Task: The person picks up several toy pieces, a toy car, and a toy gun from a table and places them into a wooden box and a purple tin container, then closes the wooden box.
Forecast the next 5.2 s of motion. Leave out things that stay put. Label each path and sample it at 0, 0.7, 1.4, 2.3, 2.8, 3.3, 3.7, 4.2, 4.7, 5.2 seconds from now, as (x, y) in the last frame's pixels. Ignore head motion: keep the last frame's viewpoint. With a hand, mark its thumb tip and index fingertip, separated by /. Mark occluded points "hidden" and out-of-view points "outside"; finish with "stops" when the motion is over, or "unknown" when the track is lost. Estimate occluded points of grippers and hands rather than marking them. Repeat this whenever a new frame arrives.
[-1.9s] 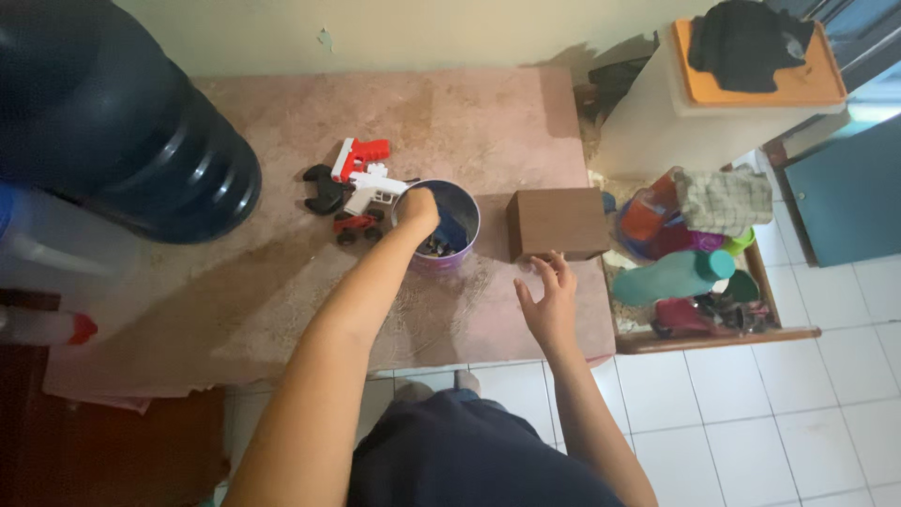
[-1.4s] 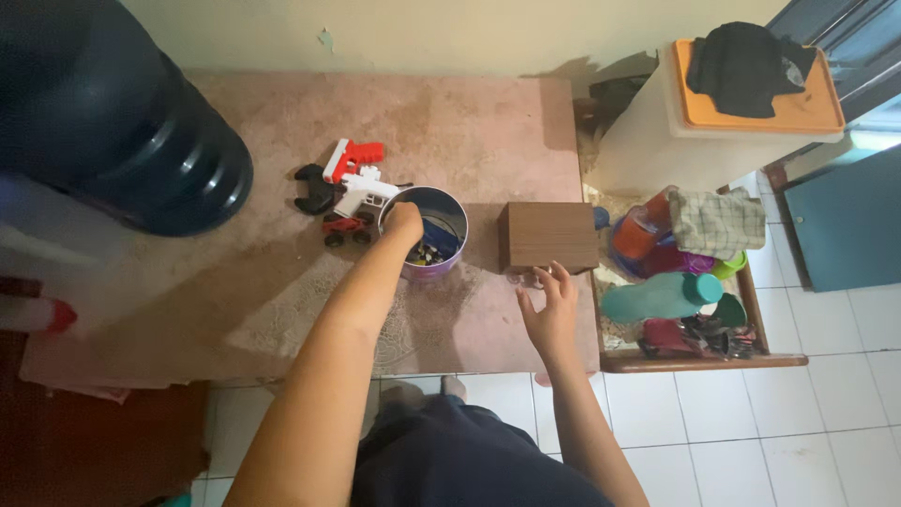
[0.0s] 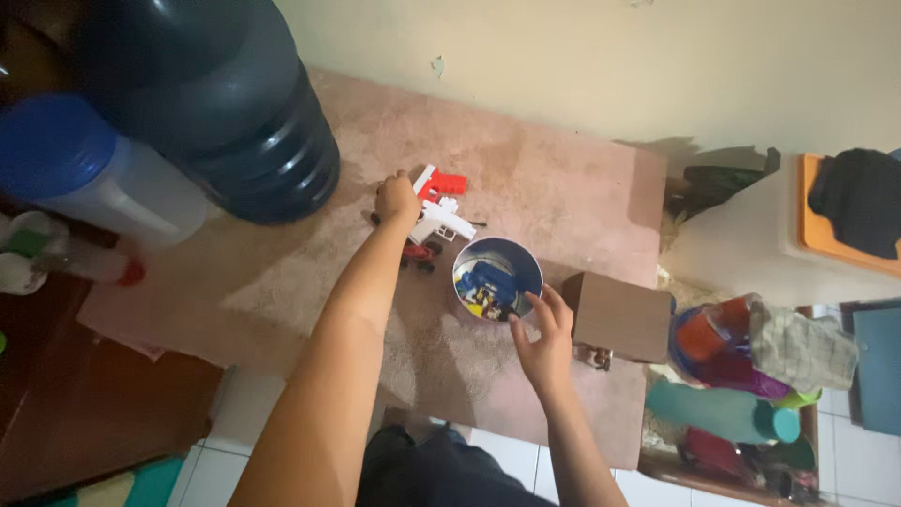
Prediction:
red and white toy pistol: (438, 183) (435, 165) (516, 251) (503, 285) (492, 277) (490, 289) (490, 287) (488, 287) stops
red toy car with black wheels: (418, 253) (418, 253) (418, 253) (418, 253) (418, 253) (418, 253) (418, 253) (426, 254) (435, 260) (423, 235)
left hand: (415, 197)/(404, 180) (424, 187)/(413, 184) (476, 280)/(467, 256) (450, 315)/(436, 281) (412, 326)/(400, 300) (402, 316)/(391, 296) (406, 278)/(396, 260) (412, 266)/(414, 243) (438, 279)/(441, 238) (437, 249)/(423, 215)
right hand: (512, 321)/(529, 296) (511, 318)/(530, 296) (567, 271)/(567, 260) (514, 291)/(538, 274) (502, 284)/(521, 264) (509, 286)/(517, 273) (510, 288)/(516, 277) (509, 299)/(522, 280) (542, 339)/(565, 320) (548, 338)/(567, 322)

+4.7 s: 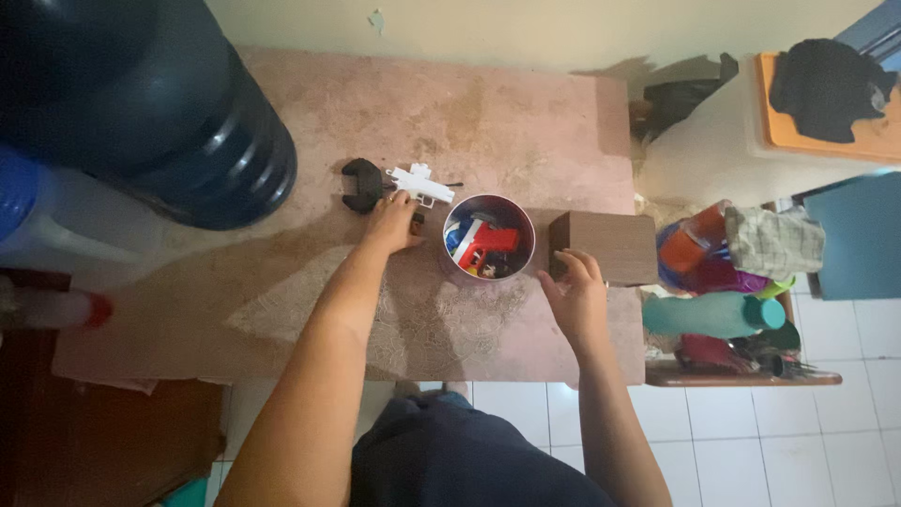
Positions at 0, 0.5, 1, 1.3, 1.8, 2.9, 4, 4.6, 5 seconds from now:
red toy car with black wheels: (414, 223) (397, 199) (504, 213) (512, 232) (519, 240) (496, 250) stops
white toy gun: (420, 183) (420, 183) (420, 183) (420, 183) (420, 183) (418, 176) (393, 151) (487, 184) (500, 195)
left hand: (422, 241)/(416, 199) (415, 211)/(393, 178) (523, 222)/(500, 185) (524, 244)/(500, 206) (524, 254)/(504, 218) (415, 195)/(396, 179) (381, 172)/(362, 151) (481, 204)/(487, 170) (489, 217)/(500, 199)
right hand: (540, 276)/(558, 253) (545, 274)/(560, 255) (542, 260)/(560, 243) (528, 253)/(541, 230) (526, 257)/(536, 234) (512, 221)/(518, 199) (518, 225)/(526, 204) (542, 244)/(551, 223) (541, 248)/(550, 227)

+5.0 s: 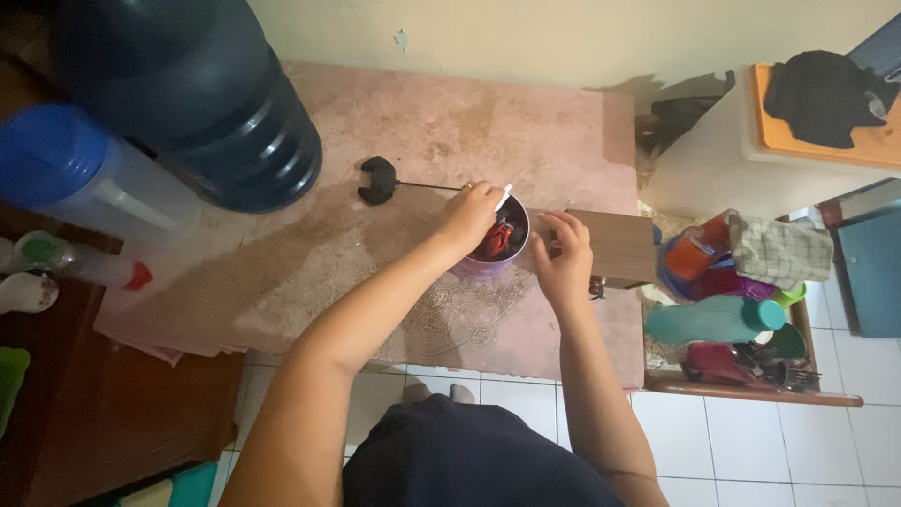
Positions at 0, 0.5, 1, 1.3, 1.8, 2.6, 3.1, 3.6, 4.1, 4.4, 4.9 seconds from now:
white toy gun: (503, 196) (496, 207) (487, 209) (484, 209) (483, 218) stops
black remote control with antenna: (377, 180) (377, 180) (377, 180) (377, 180) (377, 180) (381, 179) (401, 152) (492, 203) (476, 227) stops
left hand: (489, 212)/(500, 195) (484, 220)/(488, 208) (479, 228)/(481, 209) (479, 232)/(481, 219) (483, 222)/(481, 190) (391, 207)/(368, 178) (421, 180)/(395, 167) (504, 238)/(483, 203) (480, 252)/(454, 212) (480, 261)/(457, 207) (482, 251)/(469, 205)
right hand: (533, 236)/(542, 217) (516, 231)/(523, 215) (516, 235)/(522, 218) (514, 235)/(519, 218) (500, 228)/(504, 212) (484, 221)/(488, 203) (517, 215)/(524, 197) (508, 206)/(521, 178) (493, 221)/(500, 204) (483, 220)/(493, 203) (472, 223)/(481, 206)

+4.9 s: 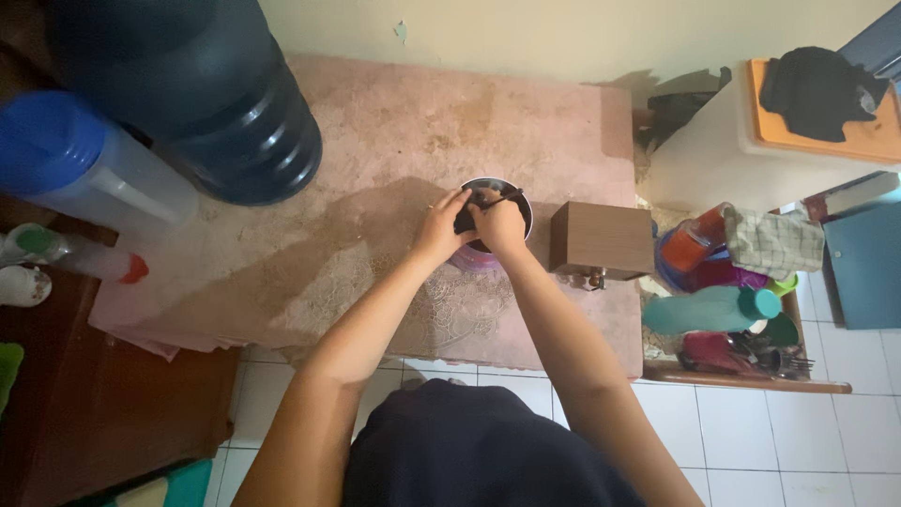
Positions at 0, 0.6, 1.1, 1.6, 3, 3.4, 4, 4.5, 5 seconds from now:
black remote control with antenna: (474, 210) (474, 210) (477, 201) (479, 202) (384, 143) stops
purple tin container: (490, 225) (490, 225) (490, 225) (490, 225) (486, 220) (473, 199) (398, 162) stops
left hand: (480, 234)/(468, 188) (473, 231)/(468, 194) (470, 225)/(466, 191) (476, 220)/(467, 187) (480, 260)/(454, 195) (466, 240)/(434, 173) (397, 190)/(360, 130) (408, 167)/(362, 113) (552, 180)/(525, 144)
right hand: (471, 206)/(479, 190) (469, 205)/(480, 191) (471, 213)/(486, 199) (511, 227)/(531, 205) (521, 226)/(526, 208) (505, 210)/(502, 201) (434, 162)/(435, 152) (434, 157)/(452, 153) (562, 172)/(581, 168)

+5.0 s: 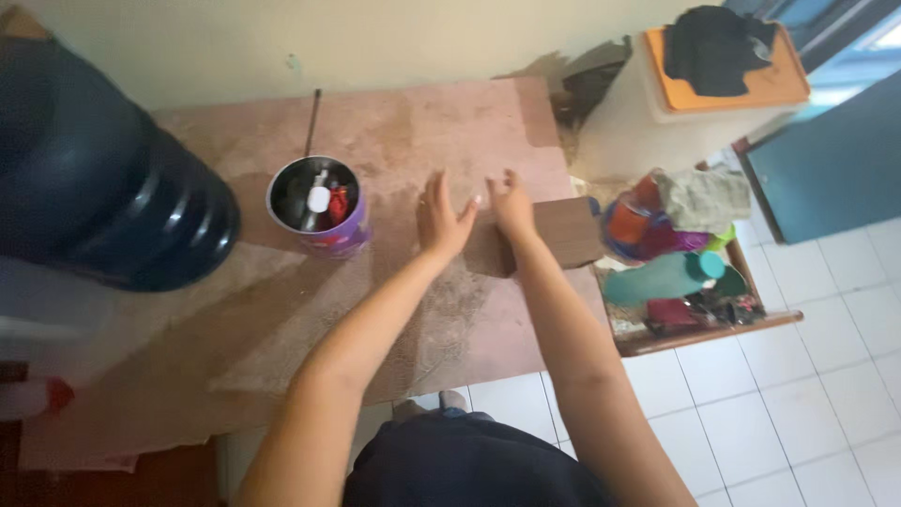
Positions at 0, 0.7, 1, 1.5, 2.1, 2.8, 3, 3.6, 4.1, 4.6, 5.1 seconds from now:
brown wooden box: (558, 235) (548, 234) (548, 232) (484, 204) (426, 216) (440, 268) (439, 278) stops
left hand: (478, 198)/(443, 166) (522, 246)/(509, 240) (519, 248)/(500, 233) (454, 224)/(436, 210) (400, 242)/(378, 228) (411, 294)/(390, 277) (410, 300)/(389, 284) (410, 307)/(391, 289) (348, 248)/(289, 222) (326, 234)/(306, 224) (315, 257)/(296, 250)
right hand: (490, 181)/(509, 171) (591, 229)/(592, 238) (592, 231)/(587, 243) (526, 202)/(524, 207) (467, 215)/(468, 218) (480, 268)/(478, 273) (479, 278)/(479, 281) (480, 287)/(480, 288) (476, 289)/(480, 289) (470, 290)/(485, 286) (473, 289)/(488, 289)

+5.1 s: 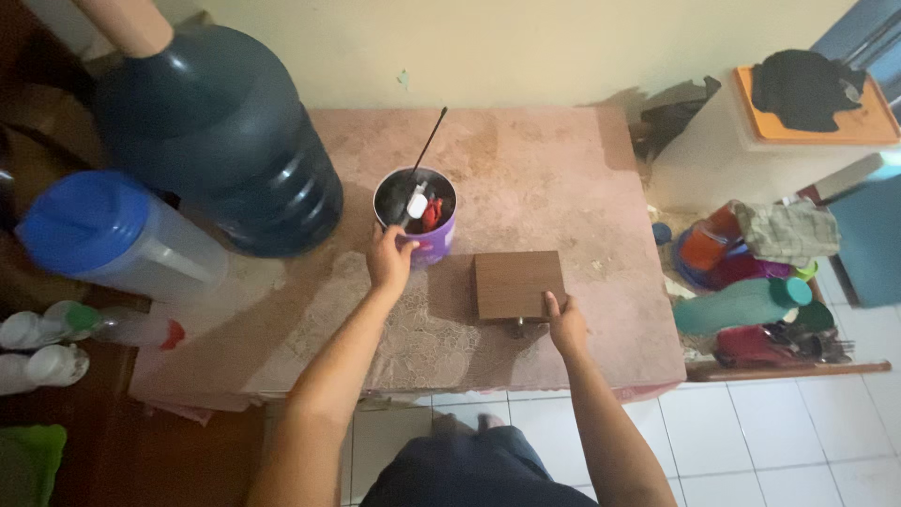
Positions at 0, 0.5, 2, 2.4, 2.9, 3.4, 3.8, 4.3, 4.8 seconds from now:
purple tin container: (417, 215) (421, 266) (408, 288) stops
left hand: (417, 244)/(403, 236) (424, 301)/(408, 295) (439, 331)/(391, 313) (502, 328)/(493, 296) (495, 311)/(498, 290) (493, 307)/(496, 289) stops
right hand: (549, 295)/(560, 299) (547, 289)/(559, 297) (549, 287)/(562, 290) (553, 327)/(556, 326) (518, 326)/(527, 328) (520, 323)/(524, 330) (521, 324)/(523, 332) (519, 320)/(517, 325) (515, 319)/(519, 324)

